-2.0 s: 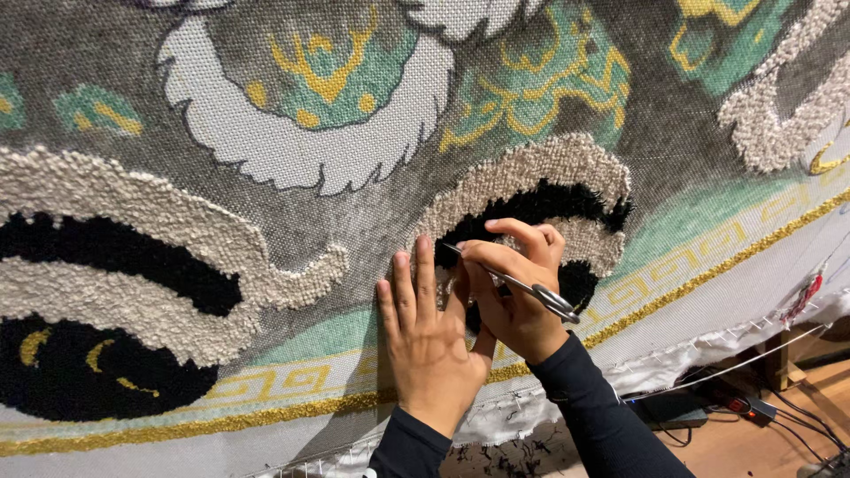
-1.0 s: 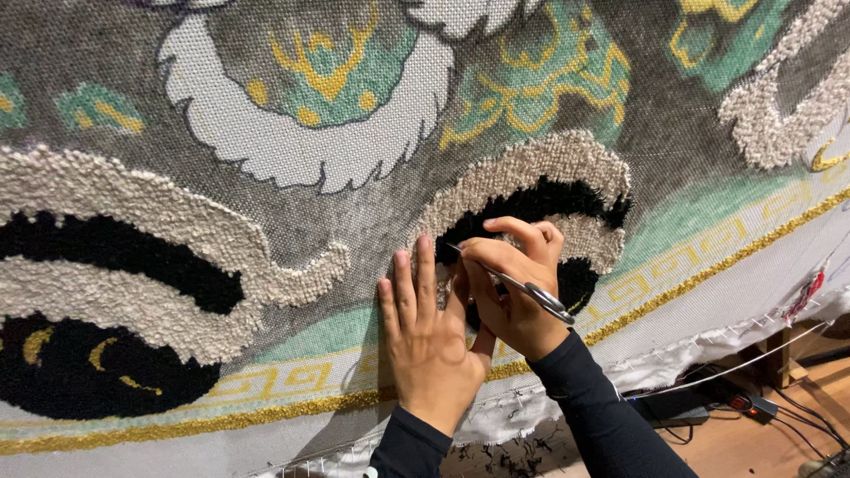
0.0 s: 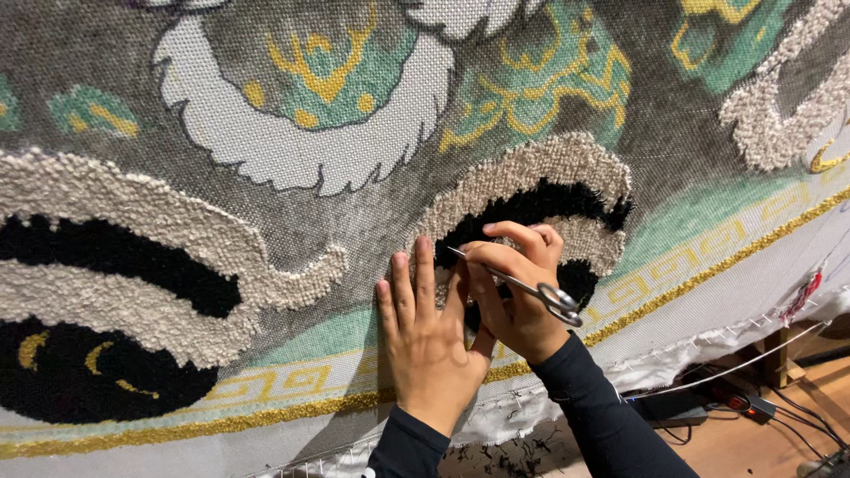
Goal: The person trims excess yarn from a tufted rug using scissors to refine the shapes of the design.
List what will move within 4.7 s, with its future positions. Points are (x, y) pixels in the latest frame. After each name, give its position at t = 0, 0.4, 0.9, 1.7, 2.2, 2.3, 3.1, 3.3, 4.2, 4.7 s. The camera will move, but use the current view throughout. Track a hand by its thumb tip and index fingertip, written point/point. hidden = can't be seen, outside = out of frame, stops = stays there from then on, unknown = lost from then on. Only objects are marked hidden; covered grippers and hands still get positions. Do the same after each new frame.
left hand: (497, 316)/(461, 255) (479, 322)/(461, 257) (495, 316)/(458, 259) (500, 316)/(461, 255) (496, 315)/(464, 257) (491, 324)/(458, 272) (480, 335)/(452, 272) (496, 317)/(463, 253) (489, 318)/(463, 252) (491, 323)/(462, 256)

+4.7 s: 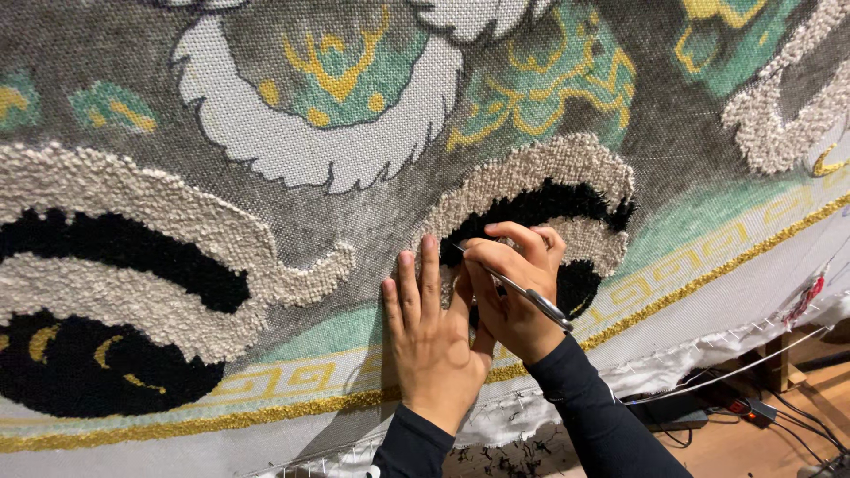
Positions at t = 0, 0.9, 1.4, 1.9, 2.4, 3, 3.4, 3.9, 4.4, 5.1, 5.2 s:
small silver scissors: (519, 288) (529, 287) (539, 289) (529, 288) (540, 287) (536, 286) (530, 283) (539, 287) (530, 286) stops
right hand: (473, 263)/(472, 255) (484, 260)/(483, 253) (489, 262)/(490, 258) (481, 262)/(479, 252) (489, 261)/(492, 253) (485, 260)/(487, 254) (478, 258)/(477, 249) (487, 259)/(487, 254) (479, 261)/(478, 251) stops

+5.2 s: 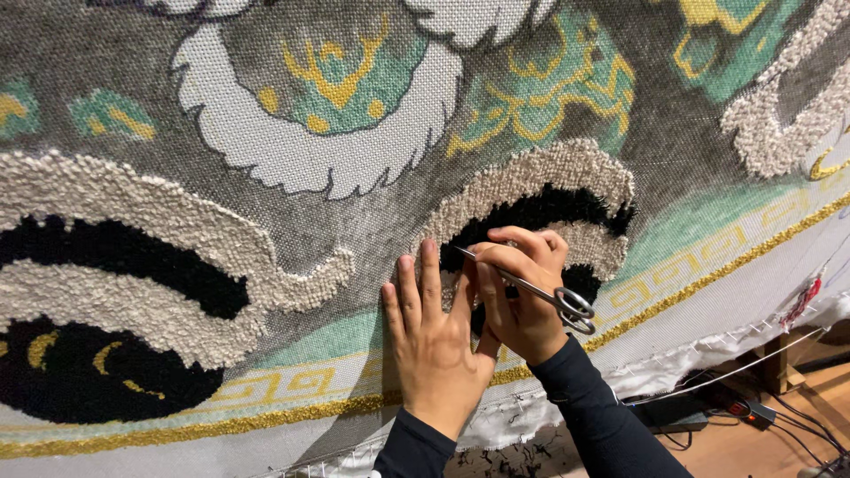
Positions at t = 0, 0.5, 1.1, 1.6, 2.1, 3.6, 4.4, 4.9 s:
small silver scissors: (531, 288) (536, 290) (535, 285) (536, 286) (538, 289) (534, 285) (626, 258) (605, 257)
left hand: (492, 324)/(469, 256) (497, 322)/(469, 253) (477, 334)/(470, 255) (481, 333)/(468, 257) (494, 321)/(470, 254) (474, 332)/(469, 263) (503, 321)/(482, 262) (498, 322)/(468, 266)
right hand: (480, 261)/(481, 254) (485, 263)/(484, 257) (483, 262)/(483, 257) (483, 262)/(484, 253) (486, 263)/(485, 257) (479, 265)/(478, 257) (581, 255)/(578, 236) (566, 266)/(561, 245)

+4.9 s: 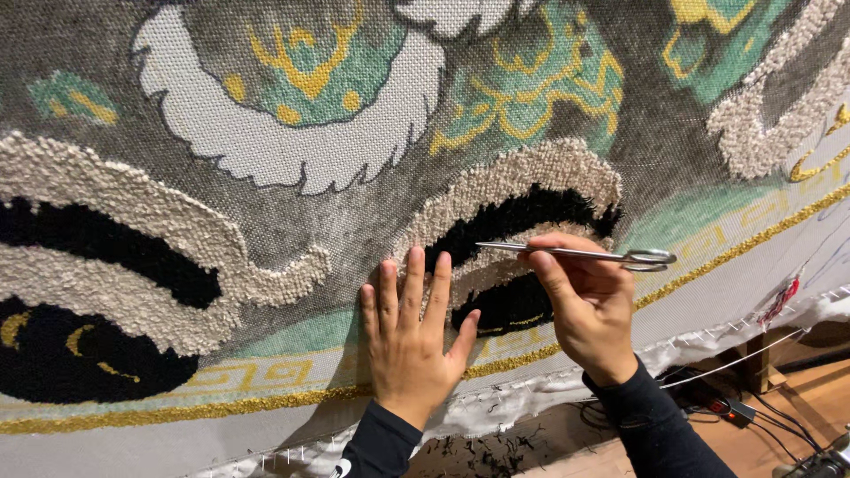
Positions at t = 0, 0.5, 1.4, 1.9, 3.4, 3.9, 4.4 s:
small silver scissors: (580, 254) (532, 280) (502, 283) (514, 279) (498, 287) (508, 282) (509, 284)
left hand: (475, 315)/(446, 259) (478, 309)/(458, 255) (479, 314)/(454, 258) (479, 310)/(454, 256) (478, 313)/(448, 255) (459, 321)/(449, 257) (475, 313)/(450, 255)
right hand: (542, 262)/(538, 240) (491, 271)/(484, 256) (462, 267)/(454, 252) (469, 269)/(469, 255) (457, 267)/(452, 255) (462, 266)/(462, 254) (463, 269)/(462, 255)

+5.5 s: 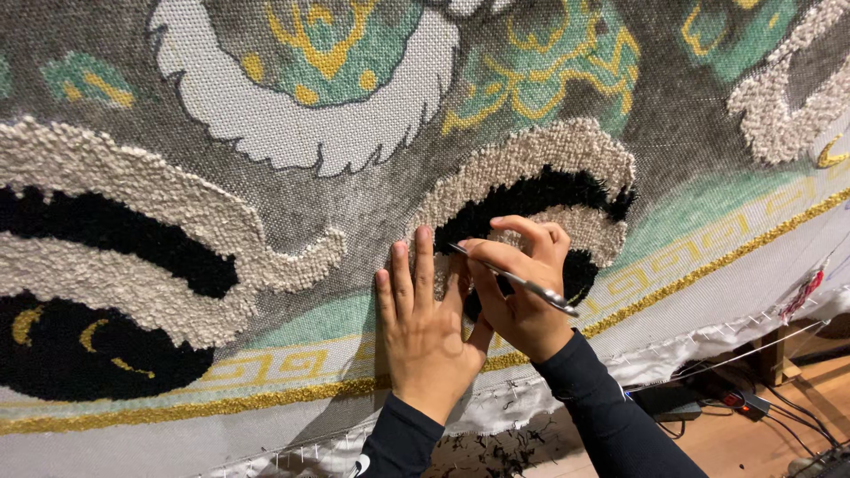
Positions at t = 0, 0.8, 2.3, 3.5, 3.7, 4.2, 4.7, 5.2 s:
left hand: (493, 308)/(464, 248) (474, 313)/(465, 254) (458, 333)/(466, 254) (496, 307)/(463, 247) (498, 311)/(464, 251) (465, 322)/(463, 260) (491, 313)/(461, 254) (475, 318)/(466, 254)

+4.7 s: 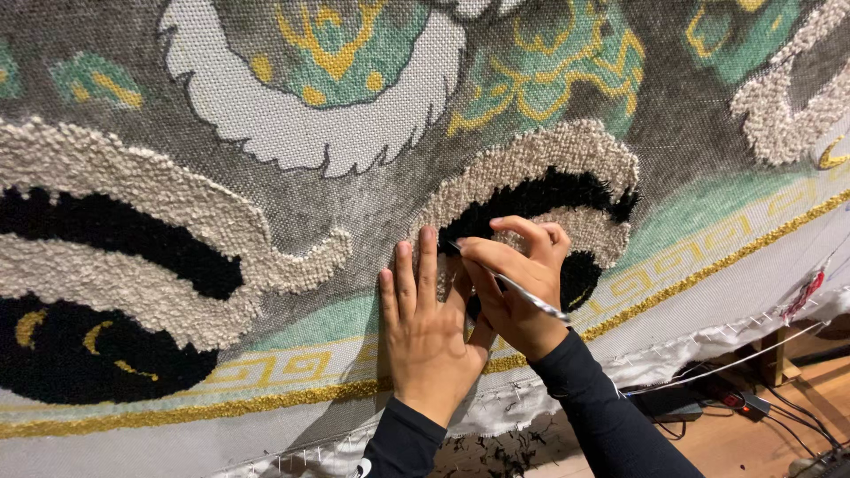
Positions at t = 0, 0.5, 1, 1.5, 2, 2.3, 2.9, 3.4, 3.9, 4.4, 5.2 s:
small silver scissors: (518, 288) (531, 281) (536, 281) (522, 283) (531, 281) stops
left hand: (496, 314)/(465, 255) (480, 319)/(470, 255) (456, 335)/(470, 259) (494, 311)/(467, 251) (478, 325)/(471, 259) (478, 321)/(469, 256) (467, 327)/(471, 261) (490, 312)/(471, 250) (466, 329)/(469, 265) (483, 313)/(470, 253) (459, 326)/(467, 255)
right hand: (472, 259)/(468, 250) (483, 260)/(483, 250) (486, 259)/(487, 252) (474, 258)/(475, 250) stops

